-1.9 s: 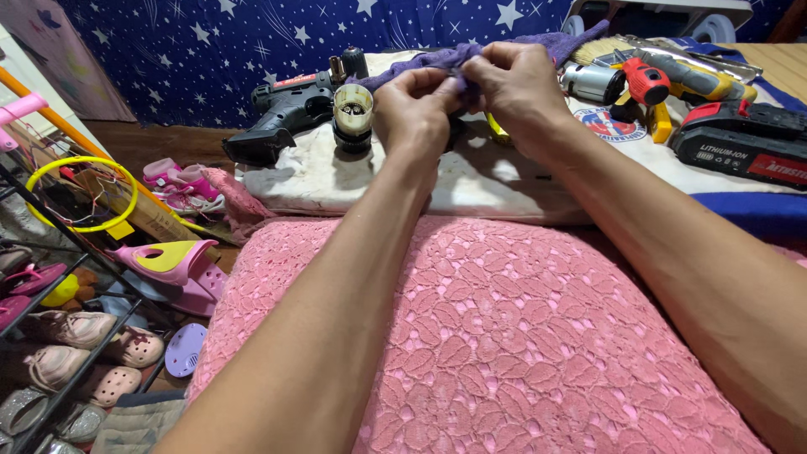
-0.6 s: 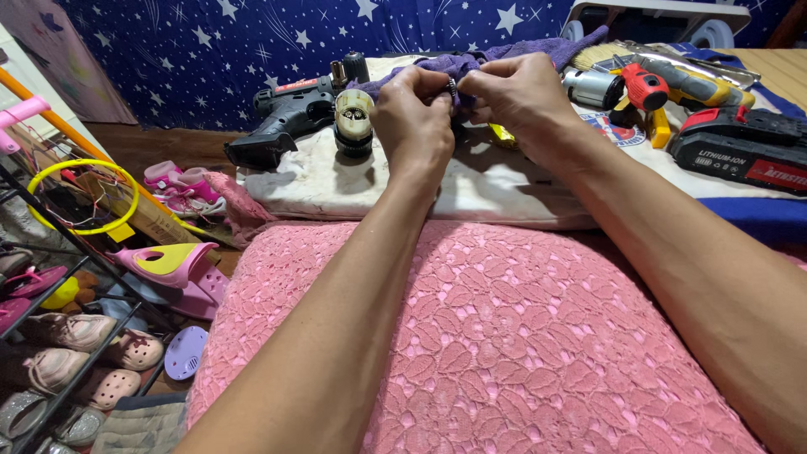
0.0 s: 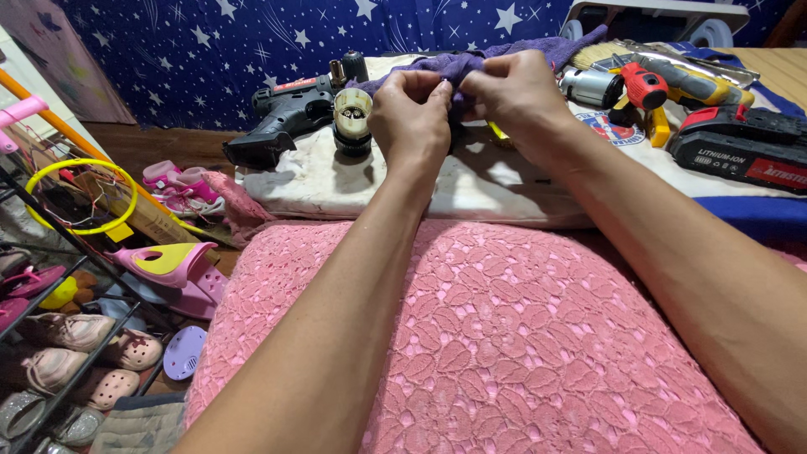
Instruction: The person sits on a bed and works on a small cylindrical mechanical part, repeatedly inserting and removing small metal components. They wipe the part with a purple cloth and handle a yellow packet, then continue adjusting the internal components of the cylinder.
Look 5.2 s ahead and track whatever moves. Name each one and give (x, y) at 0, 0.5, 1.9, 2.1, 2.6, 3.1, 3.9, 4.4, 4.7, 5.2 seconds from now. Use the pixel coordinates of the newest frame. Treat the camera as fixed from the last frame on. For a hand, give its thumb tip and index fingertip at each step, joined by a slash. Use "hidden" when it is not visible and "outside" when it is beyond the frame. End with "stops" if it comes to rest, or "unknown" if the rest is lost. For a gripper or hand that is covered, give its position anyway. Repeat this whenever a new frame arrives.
left hand: (447, 85)/(435, 88) (447, 92)/(433, 77) (458, 97)/(451, 85) (460, 94)/(443, 66) (443, 85)/(440, 90) (444, 85)/(443, 89) (447, 85)/(448, 76) (462, 95)/(450, 79) (461, 91)/(453, 77) (451, 86)/(446, 77)
right hand: (460, 78)/(454, 88) (481, 62)/(480, 73) (464, 75)/(464, 79) (469, 60)/(466, 85) (462, 89)/(462, 81) (472, 73)/(464, 76) (459, 70)/(450, 78) (468, 69)/(464, 76) (479, 72)/(470, 77) (460, 71)/(450, 88)

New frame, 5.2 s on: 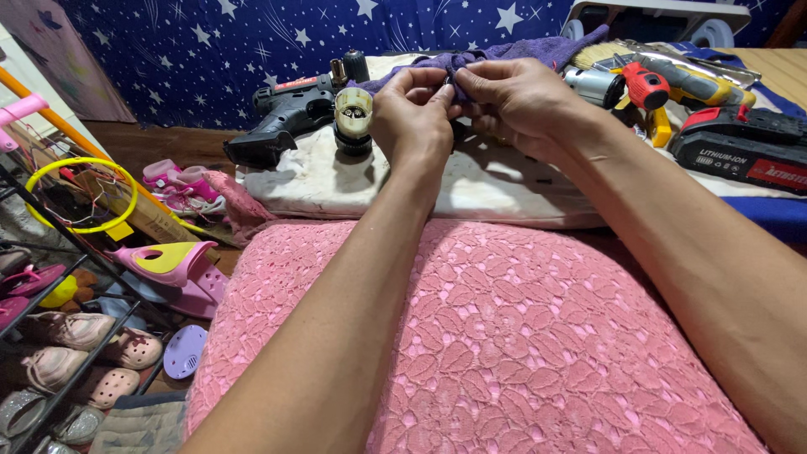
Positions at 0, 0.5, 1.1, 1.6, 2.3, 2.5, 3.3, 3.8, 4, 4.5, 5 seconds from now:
small metal gear: (450, 79) (451, 79) (450, 80) (449, 75) (451, 78) (454, 76) (448, 117) (441, 118) (433, 114) stops
yellow packet: (497, 131) (497, 131) (497, 131) (497, 131) (497, 131) (497, 131) (497, 131) (483, 100) (470, 88) stops
left hand: (451, 85)/(446, 76) (449, 84)/(449, 78) (450, 86)/(446, 68) (456, 80)/(449, 65) (453, 85)/(451, 71) (462, 80)/(450, 72) (461, 123)/(450, 107) (458, 127)/(442, 113) (451, 117)/(441, 103) (440, 115)/(436, 100) (429, 116)/(432, 101)
right hand: (460, 70)/(450, 87) (457, 78)/(451, 105) (458, 64)/(472, 80) (476, 61)/(468, 78) (467, 63)/(460, 75) (480, 66)/(479, 71) (486, 117)/(502, 107) (496, 102)/(505, 98) (476, 90)/(489, 98) (452, 96)/(452, 113) (456, 82)/(453, 109)

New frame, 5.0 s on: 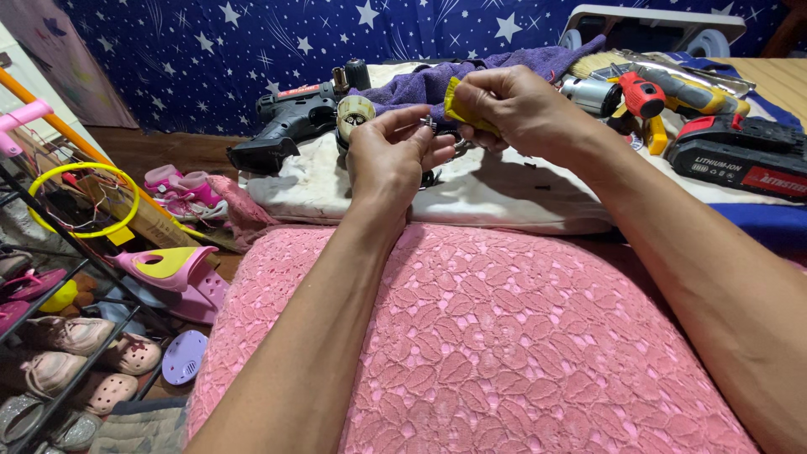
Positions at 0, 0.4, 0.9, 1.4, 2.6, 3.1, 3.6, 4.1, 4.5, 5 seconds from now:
right hand: (452, 90)/(449, 117) (442, 98)/(442, 120) (441, 102)/(456, 126) (440, 104)/(453, 126) (443, 101)/(451, 114) (440, 101)/(450, 115) (443, 100)/(452, 121) (444, 91)/(450, 109) (439, 96)/(446, 104) (458, 80)/(463, 96)

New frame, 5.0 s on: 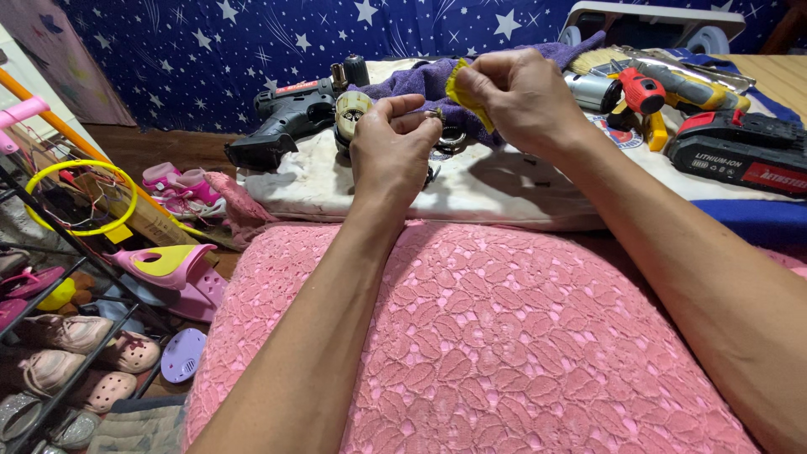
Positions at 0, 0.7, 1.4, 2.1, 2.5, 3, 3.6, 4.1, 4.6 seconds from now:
yellow packet: (464, 92) (463, 93) (457, 96) (456, 94) (457, 91) (459, 96) (459, 91) (470, 118) (481, 137)
left hand: (435, 121)/(417, 101) (441, 121)/(418, 99) (443, 122)/(421, 96) (444, 123)/(420, 97) (444, 122)/(417, 98) (442, 120)/(416, 97) (438, 120)/(414, 96) (430, 117)/(408, 92) (423, 107)/(402, 94)
right hand: (459, 74)/(464, 91) (455, 90)/(455, 98) (450, 107)/(454, 102) (449, 101)/(449, 98) (451, 95)/(451, 96) (451, 104)/(449, 100) (453, 97)/(453, 92) (463, 117)/(457, 106) (469, 105)/(441, 93)

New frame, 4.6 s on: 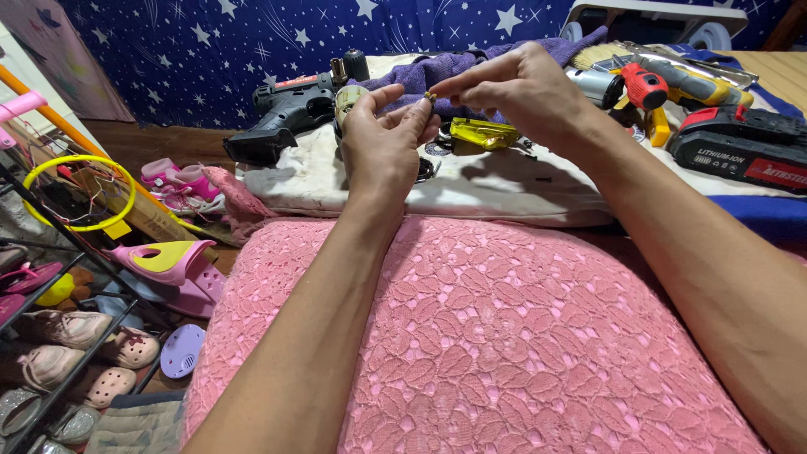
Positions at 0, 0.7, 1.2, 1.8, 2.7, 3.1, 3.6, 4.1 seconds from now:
small metal gear: (429, 100) (431, 110) (430, 103) (435, 99) (443, 108) (444, 114) (437, 111) (439, 107)
left hand: (424, 103)/(402, 90) (434, 112)/(407, 96) (434, 111)/(419, 96) (419, 100)/(431, 87) (432, 104)/(431, 104) (434, 106)/(428, 102) (429, 114)/(416, 101) (437, 107)/(437, 103)
right hand: (470, 101)/(441, 89) (478, 101)/(450, 103) (479, 75)/(450, 82) (473, 59)/(440, 80) (470, 51)/(443, 89) (456, 60)/(437, 98) (461, 67)/(446, 100) (459, 55)/(433, 98)

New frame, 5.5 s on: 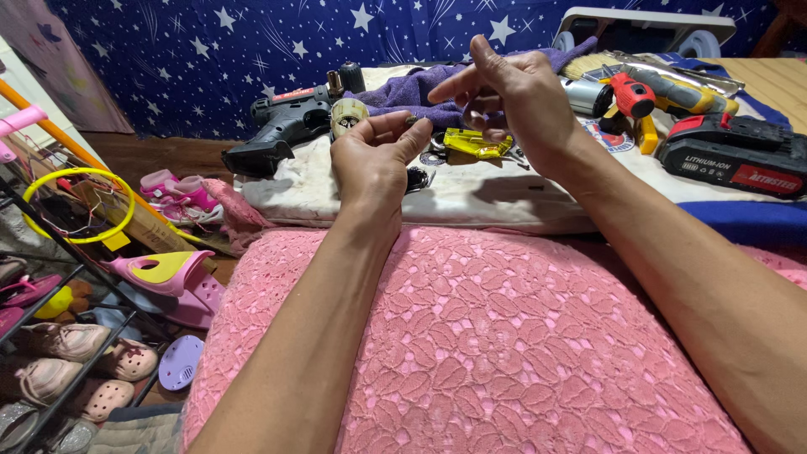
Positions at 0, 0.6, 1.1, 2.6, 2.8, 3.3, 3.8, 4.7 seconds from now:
left hand: (429, 125)/(410, 117) (416, 111)/(415, 124) (408, 107)/(422, 121) (433, 123)/(424, 110) (431, 122)/(425, 114) (433, 130)/(421, 110) (420, 123)/(404, 116) (430, 120)/(417, 113)
right hand: (476, 39)/(440, 98) (451, 69)/(430, 101) (439, 85)/(433, 98) (445, 109)/(439, 106) (441, 108)/(433, 105) (433, 121)/(429, 100) (422, 92)/(426, 105) (432, 110)/(427, 103)

